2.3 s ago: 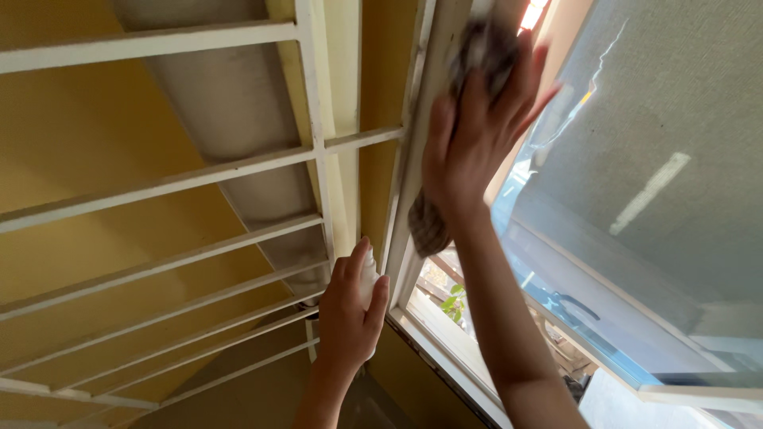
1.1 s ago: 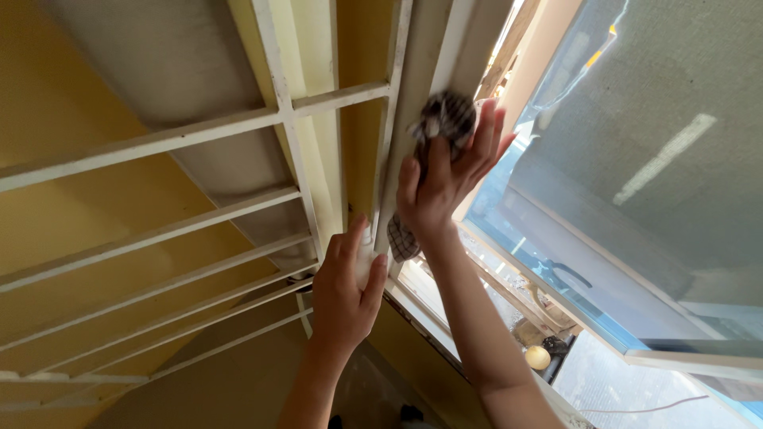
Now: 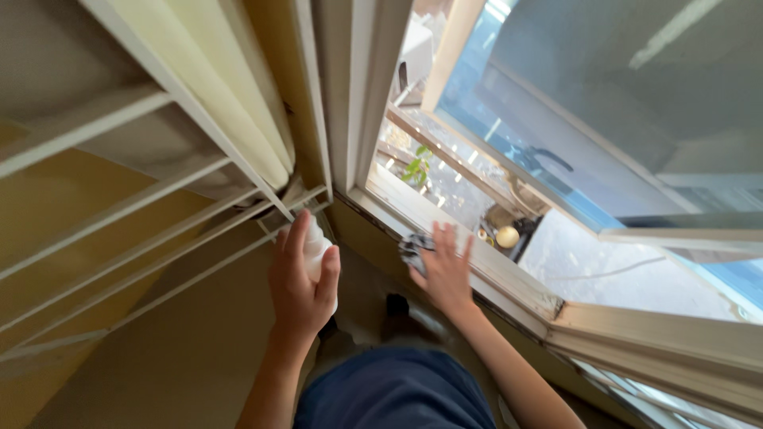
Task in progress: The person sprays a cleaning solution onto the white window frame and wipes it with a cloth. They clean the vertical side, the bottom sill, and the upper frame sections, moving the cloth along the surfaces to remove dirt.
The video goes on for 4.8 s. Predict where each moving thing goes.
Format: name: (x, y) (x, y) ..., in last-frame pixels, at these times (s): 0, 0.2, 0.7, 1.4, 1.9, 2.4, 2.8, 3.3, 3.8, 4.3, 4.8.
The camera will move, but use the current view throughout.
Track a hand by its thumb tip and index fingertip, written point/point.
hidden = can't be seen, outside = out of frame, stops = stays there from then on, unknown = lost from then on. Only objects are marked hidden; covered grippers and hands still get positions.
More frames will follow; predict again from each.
small white spray bottle: (315, 260) (324, 271) (338, 285) (444, 265) (546, 293) (629, 313) (700, 358) (717, 354) (723, 346) stops
checkered cloth: (420, 251) (448, 269) (382, 194) (527, 293) (503, 316) (547, 366) (528, 350) (609, 401) (620, 347) (595, 345) (614, 356)
left hand: (335, 248)/(309, 211) (342, 262)/(320, 229) (351, 276)/(335, 243) (454, 263)/(458, 229) (555, 295)/(573, 265) (641, 324)/(668, 297) (704, 371)/(750, 353) (724, 368)/outside (731, 360)/outside stops
right hand: (412, 269)/(424, 252) (439, 287)/(449, 266) (356, 216)/(364, 200) (509, 297)/(514, 288) (515, 326)/(518, 323) (525, 344)/(532, 342) (545, 360)/(557, 354) (649, 420)/(649, 410) (603, 361)/(616, 361) (589, 344)/(610, 360) (617, 374)/(628, 377)

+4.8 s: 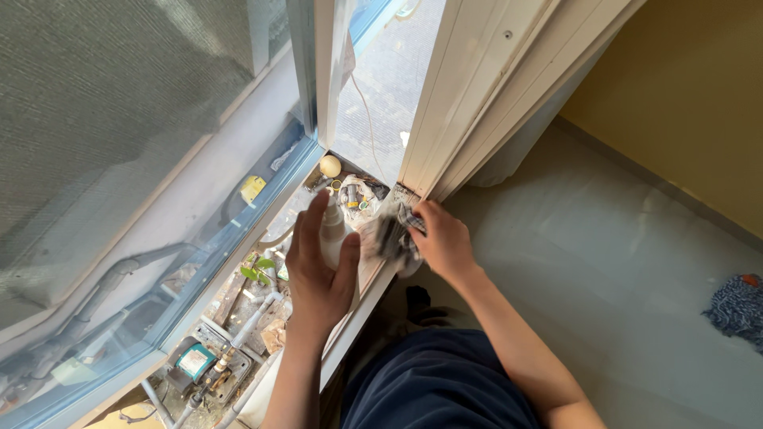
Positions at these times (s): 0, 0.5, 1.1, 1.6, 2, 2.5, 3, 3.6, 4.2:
small white spray bottle: (334, 242) (339, 242) (448, 201) (437, 196) (420, 231) (394, 220) (370, 216) (395, 219) (386, 220)
checkered cloth: (393, 232) (391, 225) (436, 259) (475, 175) (534, 36) (441, 159) (481, 93) (514, 24) (467, 125)
left hand: (354, 234)/(322, 193) (359, 232)/(331, 192) (468, 176)/(471, 129) (458, 185)/(454, 135) (438, 223)/(430, 178) (414, 212)/(404, 163) (393, 207)/(375, 160) (420, 220)/(395, 157) (410, 219)/(388, 155)
right hand: (412, 232)/(415, 221) (390, 247)/(405, 214) (422, 253)/(418, 234) (465, 179)/(490, 159) (497, 62)/(540, 17) (429, 169)/(441, 147) (464, 110)/(492, 74) (491, 62)/(527, 7) (460, 131)/(480, 97)

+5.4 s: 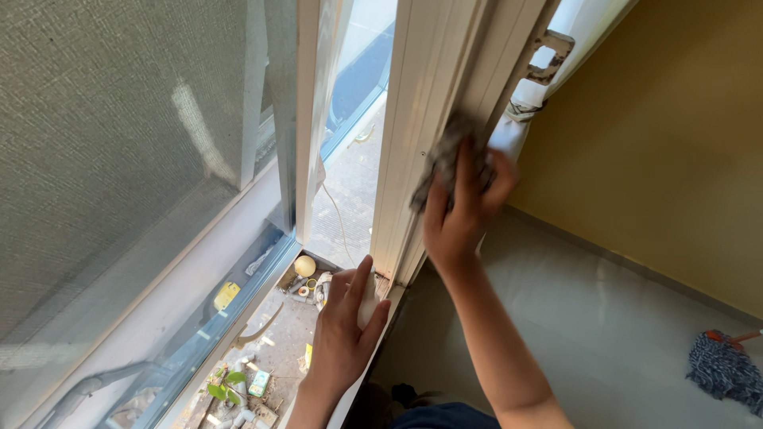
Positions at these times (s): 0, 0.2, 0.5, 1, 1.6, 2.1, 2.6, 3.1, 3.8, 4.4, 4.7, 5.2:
checkered cloth: (451, 161) (423, 240) (434, 236) (427, 235) (454, 164) (428, 245) (438, 228) (406, 276) (438, 219) (449, 171) (433, 225) (445, 188)
right hand: (441, 183)/(464, 148) (415, 248)/(429, 227) (427, 241)/(438, 218) (417, 243)/(430, 221) (444, 182)/(458, 154) (415, 252)/(428, 235) (425, 235)/(441, 221) (405, 282)/(407, 269) (414, 226)/(435, 211) (436, 192)/(450, 167) (419, 236)/(431, 218) (437, 206)/(445, 183)

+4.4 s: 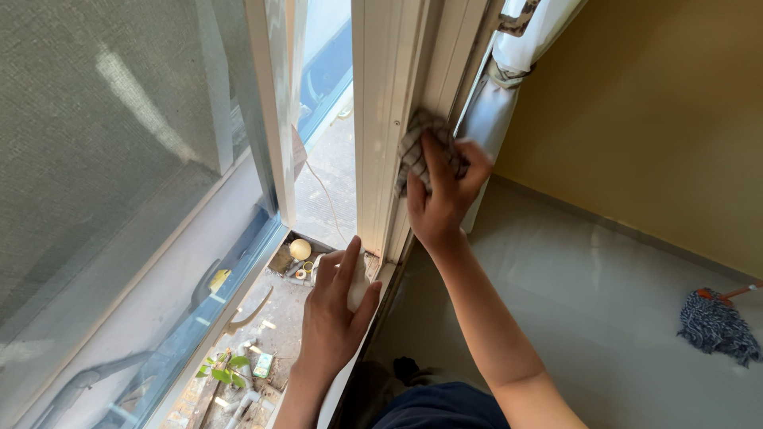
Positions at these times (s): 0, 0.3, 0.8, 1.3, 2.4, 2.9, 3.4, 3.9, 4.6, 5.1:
small white spray bottle: (356, 287) (352, 291) (353, 288) (351, 288) (350, 290) (343, 296) (354, 290) (363, 288) (356, 293) (352, 297)
checkered cloth: (427, 149) (415, 205) (424, 167) (403, 238) (408, 231) (433, 108) (403, 260) (401, 277) (408, 304) (408, 302)
left hand: (376, 284)/(355, 237) (372, 288)/(350, 240) (373, 287)/(353, 237) (371, 286)/(350, 236) (370, 289)/(349, 238) (364, 293)/(342, 244) (376, 291)/(355, 239) (384, 290)/(364, 237) (372, 291)/(360, 245) (368, 294)/(359, 251)
right hand: (416, 171)/(427, 144) (402, 217)/(412, 199) (418, 185)/(423, 162) (397, 249)/(402, 230) (399, 245)/(400, 226) (418, 133)/(431, 98) (398, 269)/(401, 253) (397, 291)/(397, 275) (408, 313)/(406, 297) (408, 312)/(406, 296)

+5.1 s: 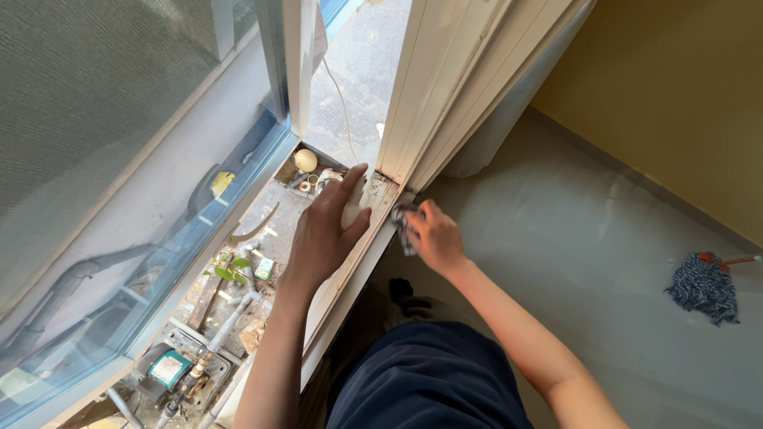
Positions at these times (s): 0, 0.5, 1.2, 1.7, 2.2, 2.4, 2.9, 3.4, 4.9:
small white spray bottle: (351, 214) (364, 236) (365, 247) (351, 259) (351, 260) (365, 240) (364, 246) (356, 242) (344, 235)
checkered cloth: (407, 224) (391, 261) (418, 210) (396, 248) (385, 260) (409, 224) (390, 261) (390, 248) (382, 265)
left hand: (369, 212)/(362, 163) (380, 234)/(381, 194) (380, 246)/(386, 214) (383, 241)/(379, 195) (378, 230)/(380, 195) (386, 238)/(385, 203) (381, 243)/(384, 215) (373, 234)/(374, 199) (360, 226)/(361, 192)
right hand: (405, 234)/(405, 218) (391, 264)/(386, 250) (418, 217)/(420, 204) (398, 248)/(396, 233) (390, 264)/(386, 246) (410, 229)/(410, 213) (391, 266)/(389, 250) (394, 253)/(394, 238) (386, 269)/(382, 253)

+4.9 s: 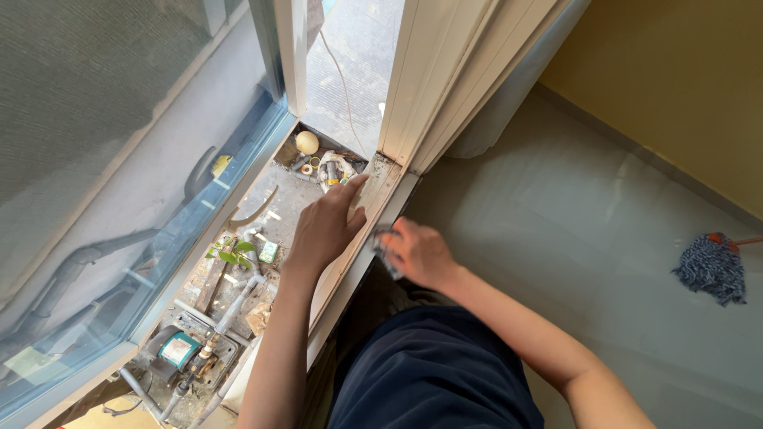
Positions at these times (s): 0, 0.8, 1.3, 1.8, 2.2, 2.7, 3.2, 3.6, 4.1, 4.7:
small white spray bottle: (347, 218) (342, 211) (343, 208) (346, 206) (308, 199) (309, 199) (311, 197) (311, 199) (309, 197) (324, 195)
checkered cloth: (386, 248) (396, 242) (374, 269) (381, 195) (376, 211) (370, 229) (364, 246) (392, 177) (352, 259) (372, 265)
left hand: (363, 209)/(364, 173) (355, 204)/(354, 167) (357, 202)/(357, 165) (359, 200)/(358, 162) (323, 188)/(316, 149) (325, 190)/(318, 150) (326, 191)/(319, 151) (325, 193)/(318, 153) (323, 190)/(315, 150) (341, 189)/(337, 150)
right hand: (390, 252)/(386, 235) (399, 244)/(395, 230) (383, 273)/(377, 260) (367, 208)/(376, 204) (373, 200)/(379, 193) (359, 224)/(360, 215) (343, 254)/(343, 239) (362, 187)/(370, 177) (364, 270)/(357, 259) (379, 271)/(371, 252)

